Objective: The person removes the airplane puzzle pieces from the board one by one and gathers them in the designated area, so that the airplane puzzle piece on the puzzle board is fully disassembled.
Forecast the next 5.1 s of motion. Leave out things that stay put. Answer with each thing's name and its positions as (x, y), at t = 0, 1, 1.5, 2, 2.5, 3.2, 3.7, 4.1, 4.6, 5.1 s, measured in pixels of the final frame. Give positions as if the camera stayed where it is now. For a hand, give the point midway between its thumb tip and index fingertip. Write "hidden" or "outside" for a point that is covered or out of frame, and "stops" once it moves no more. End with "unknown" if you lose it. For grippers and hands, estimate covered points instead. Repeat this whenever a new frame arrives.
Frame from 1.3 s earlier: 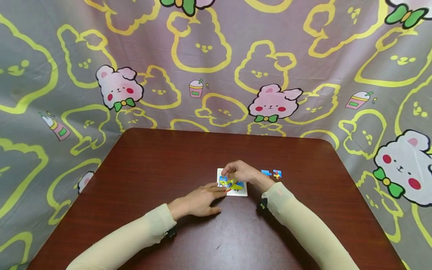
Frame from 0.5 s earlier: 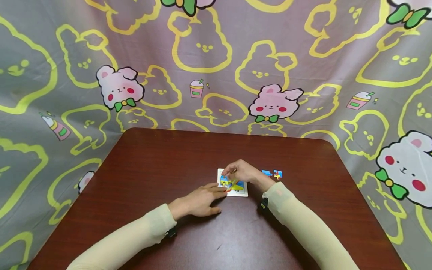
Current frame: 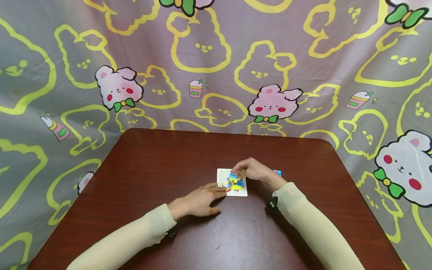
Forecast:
blue and yellow edge puzzle piece: (233, 178) (252, 181) (255, 183) stops
right hand: (234, 175) (253, 179) (255, 181) (256, 181) (248, 177) (235, 178) (233, 178) stops

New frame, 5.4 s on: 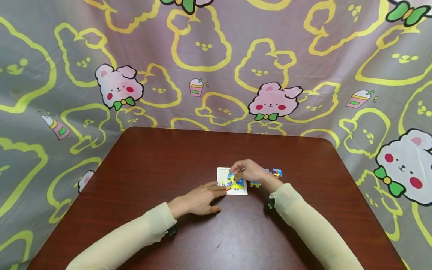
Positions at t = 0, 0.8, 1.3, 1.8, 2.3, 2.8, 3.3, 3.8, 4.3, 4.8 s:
yellow and blue four-tab puzzle piece: (232, 178) (244, 176) (256, 177) (265, 181) (267, 183) stops
right hand: (232, 176) (245, 171) (258, 173) (267, 177) (270, 178) (270, 179) (262, 176) (250, 174) (243, 176) (240, 176)

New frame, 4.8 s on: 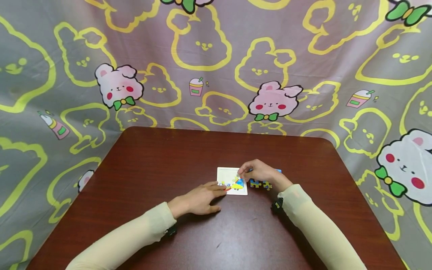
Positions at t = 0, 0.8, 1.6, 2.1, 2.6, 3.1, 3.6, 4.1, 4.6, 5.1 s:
blue puzzle piece with red spot: (240, 181) (239, 180) (239, 180) (239, 180) (240, 180) (244, 180) (248, 180) (255, 180) (267, 179) (276, 181)
right hand: (240, 176) (238, 176) (238, 177) (238, 176) (239, 176) (243, 176) (248, 176) (255, 176) (267, 175) (276, 177)

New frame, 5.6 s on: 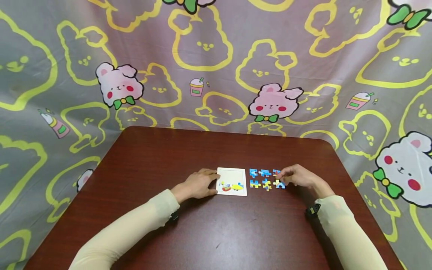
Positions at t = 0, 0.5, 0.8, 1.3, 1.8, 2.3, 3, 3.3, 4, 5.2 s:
right hand: (279, 180) (279, 180) (275, 179) (265, 176) (253, 176) (242, 176) (229, 181) (227, 183) stops

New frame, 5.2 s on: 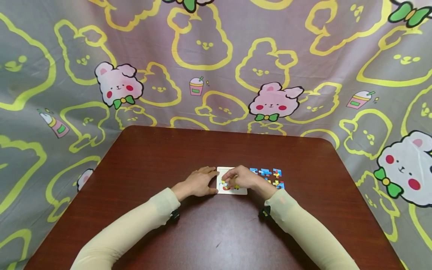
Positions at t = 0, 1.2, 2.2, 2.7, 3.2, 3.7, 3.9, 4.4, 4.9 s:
white corner puzzle piece with red patch: (223, 187) (225, 186) (238, 188) (250, 192) (255, 195) stops
right hand: (225, 182) (225, 183) (240, 183) (252, 187) (257, 192) (257, 192) (257, 190) (248, 186) (236, 183)

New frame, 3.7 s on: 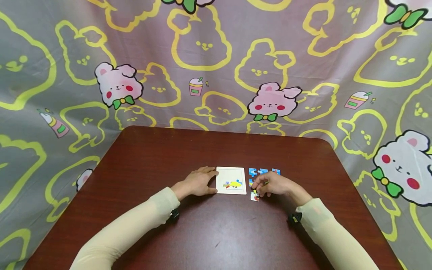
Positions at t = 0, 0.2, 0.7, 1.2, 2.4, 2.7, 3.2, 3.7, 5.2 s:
white and yellow edge puzzle piece: (231, 186) (231, 186) (231, 186) (231, 186) (231, 186) (231, 186) (231, 186) (231, 187) (261, 190)
right hand: (256, 192) (256, 190) (247, 185) (236, 183) (232, 185) (232, 184) (232, 184) (231, 184) (262, 187)

